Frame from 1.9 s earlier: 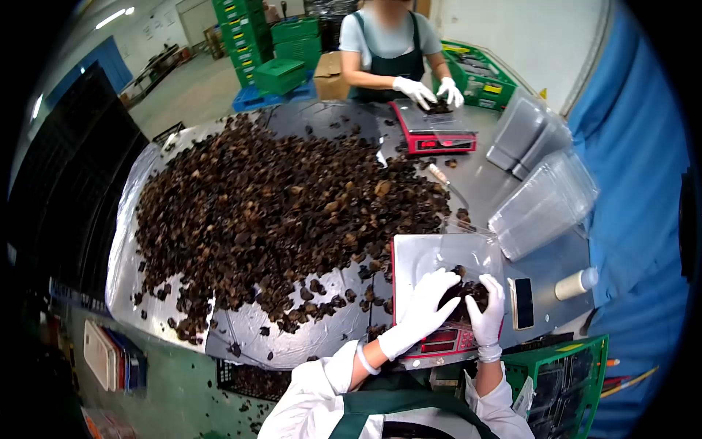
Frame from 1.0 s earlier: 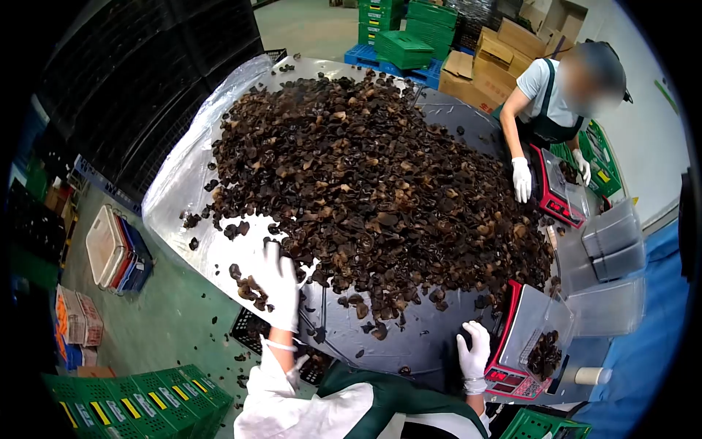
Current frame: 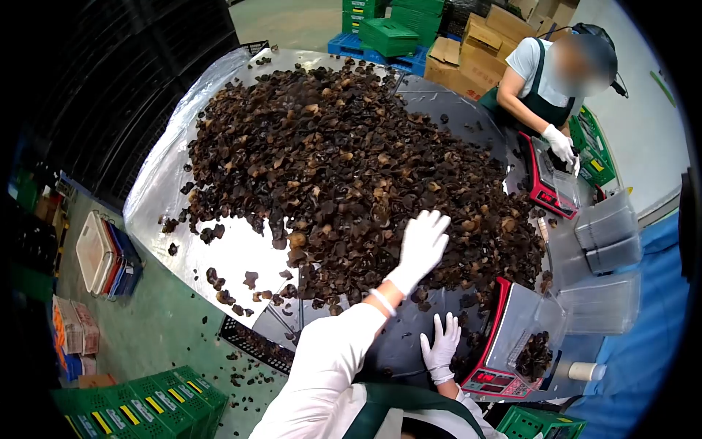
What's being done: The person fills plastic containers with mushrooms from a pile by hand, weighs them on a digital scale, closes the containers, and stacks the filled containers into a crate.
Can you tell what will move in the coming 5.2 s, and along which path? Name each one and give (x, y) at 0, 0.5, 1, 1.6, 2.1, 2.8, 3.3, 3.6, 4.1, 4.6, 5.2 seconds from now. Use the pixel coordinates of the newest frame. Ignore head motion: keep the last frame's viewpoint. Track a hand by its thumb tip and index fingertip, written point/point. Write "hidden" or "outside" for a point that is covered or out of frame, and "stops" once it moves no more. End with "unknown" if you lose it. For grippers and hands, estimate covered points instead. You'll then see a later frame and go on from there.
pile of dark mushrooms: (349, 181) (339, 188) (350, 190) (355, 173) (345, 170) (342, 170) (343, 177) (351, 183) (379, 187) (376, 197) (376, 197)
left hand: (445, 238)/(446, 220) (221, 279)/(207, 272) (291, 268)/(291, 257) (420, 252)/(405, 229) (462, 292)/(470, 264) (198, 204)/(192, 204) (259, 172)/(266, 166) (315, 178)/(316, 171) (403, 196)/(404, 182) (427, 294)/(435, 263) (370, 368)/(375, 357)

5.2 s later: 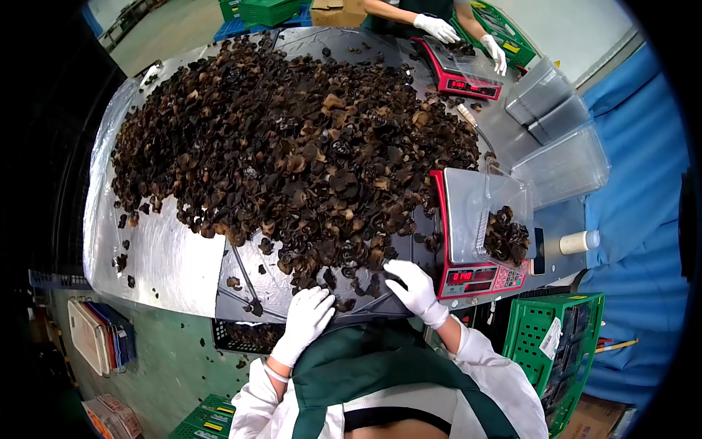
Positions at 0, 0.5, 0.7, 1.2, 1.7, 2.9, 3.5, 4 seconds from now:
small handful of dark mushrooms: hidden hidden hidden (351, 283) (347, 289) (452, 276) (532, 241) hidden
left hand: (333, 311)/(331, 298) (329, 304)/(329, 292) (330, 300)/(331, 289) (344, 289)/(346, 275) (325, 282)/(330, 270) (395, 291)/(398, 285) (345, 285)/(342, 280) (385, 246)/(377, 236)
right hand: (388, 284)/(388, 267) (367, 238)/(370, 230) (365, 242)/(368, 232) (356, 272)/(351, 269) (366, 282)/(358, 274) (443, 288)/(450, 264) (533, 246)/(538, 232) (505, 276)/(506, 266)

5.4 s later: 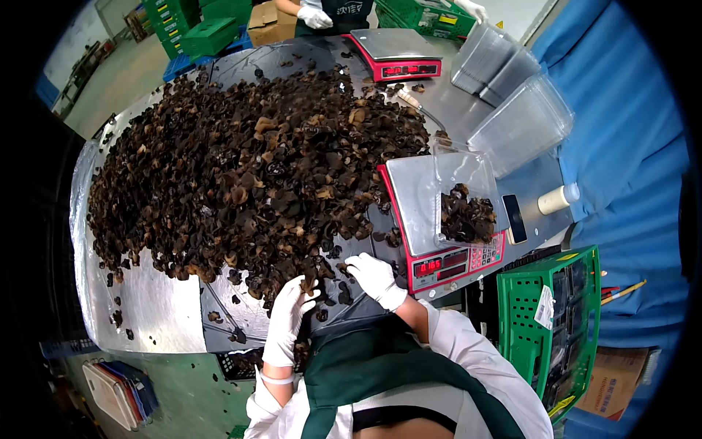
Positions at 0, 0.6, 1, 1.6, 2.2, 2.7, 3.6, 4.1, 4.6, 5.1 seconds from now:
clear plastic clamshell container: (466, 209) (466, 209) (466, 209) (466, 209) (456, 205) (453, 226) (427, 280) (617, 317) (554, 376) hidden
few dark mushroom pieces: (343, 269) (469, 232) (488, 212) hidden hidden hidden hidden hidden hidden hidden
left hand: (297, 287)/(304, 277) (326, 280)/(331, 274) (363, 265)/(364, 262) (424, 263)/(415, 240) (429, 239)/(423, 220) (431, 242)/(426, 235) (411, 238)/(404, 240) (451, 237)/(447, 238) (465, 239)/(462, 241) (429, 278)/(430, 275)
right hand: (350, 268)/(348, 261) (470, 239)/(467, 228) (491, 211)/(492, 206) (475, 225)/(475, 209) (505, 173)/(499, 165) (495, 244)/(489, 251) (473, 267)/(487, 237) (611, 329)/(632, 321) (574, 367)/(581, 371) (571, 146)/(577, 136)

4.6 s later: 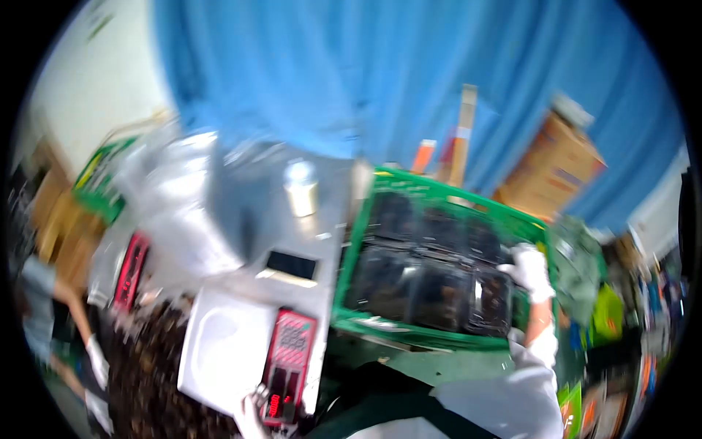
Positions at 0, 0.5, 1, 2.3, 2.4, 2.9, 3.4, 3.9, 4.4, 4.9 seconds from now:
clear plastic clamshell container: hidden hidden hidden (173, 137) (138, 222) (229, 354) stops
left hand: (246, 393)/(252, 388) (264, 438)/(265, 432) outside outside outside outside outside outside outside outside
right hand: (500, 268)/(512, 256) (201, 205)/(197, 185) (192, 203)/(203, 193) (174, 201)/(177, 195) (178, 314)/(181, 310) outside/(227, 426) outside outside outside outside

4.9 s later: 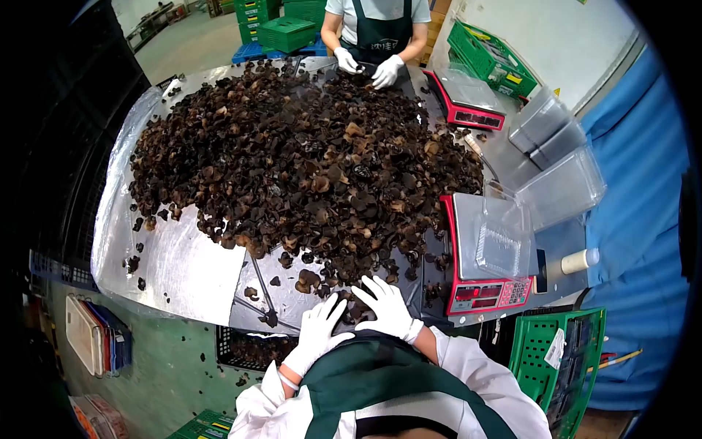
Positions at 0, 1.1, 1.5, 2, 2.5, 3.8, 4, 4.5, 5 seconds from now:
handful of brown mushrooms: (352, 308) (466, 252) (497, 244) (509, 250) (501, 250) stops
handful of brown mushrooms: hidden hidden hidden hidden hidden hidden (417, 272) (418, 297) (397, 291)
left hand: (352, 337)/(343, 302) (415, 236)/(431, 226) (491, 221)/(500, 221) (523, 244)/(520, 216) (401, 295)/(404, 289) (352, 311)/(343, 291) (360, 299)/(354, 272) (353, 308)/(353, 290) (371, 323)/(364, 294)
right hand: (357, 326)/(355, 288) (500, 241)/(490, 233) (514, 247)/(520, 233) (523, 247)/(525, 237) (448, 310)/(443, 279) (394, 313)/(384, 287) (421, 278)/(419, 252) (421, 300)/(420, 277) (402, 296)/(403, 273)

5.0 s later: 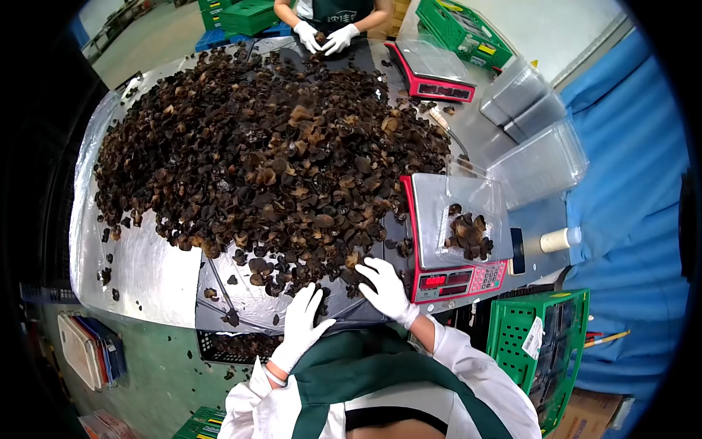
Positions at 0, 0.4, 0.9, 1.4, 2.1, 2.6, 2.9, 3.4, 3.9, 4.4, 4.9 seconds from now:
handful of brown mushrooms: (358, 281) (352, 279) (346, 271) (371, 266) (469, 234) stops
handful of dark mushrooms: hidden hidden hidden hidden hidden hidden (339, 286) (314, 293) (333, 271) (339, 290) (350, 271)
left hand: (330, 318)/(319, 288) (322, 303)/(318, 282) (316, 299)/(311, 280) (316, 262)/(340, 253) (447, 227)/(449, 217) (290, 309)/(289, 308) (333, 300)/(325, 286) (315, 313)/(311, 306) (318, 303)/(314, 288) (332, 304)/(336, 292) (309, 286)/(318, 268)
right hand: (361, 289)/(359, 264) (356, 297)/(350, 273) (353, 271)/(349, 260) (398, 254)/(382, 242) (517, 226)/(507, 221) (473, 255)/(471, 251) (345, 291)/(343, 272) (331, 302)/(317, 287) (343, 262)/(339, 250) (348, 300)/(347, 282) (382, 247)/(355, 239)

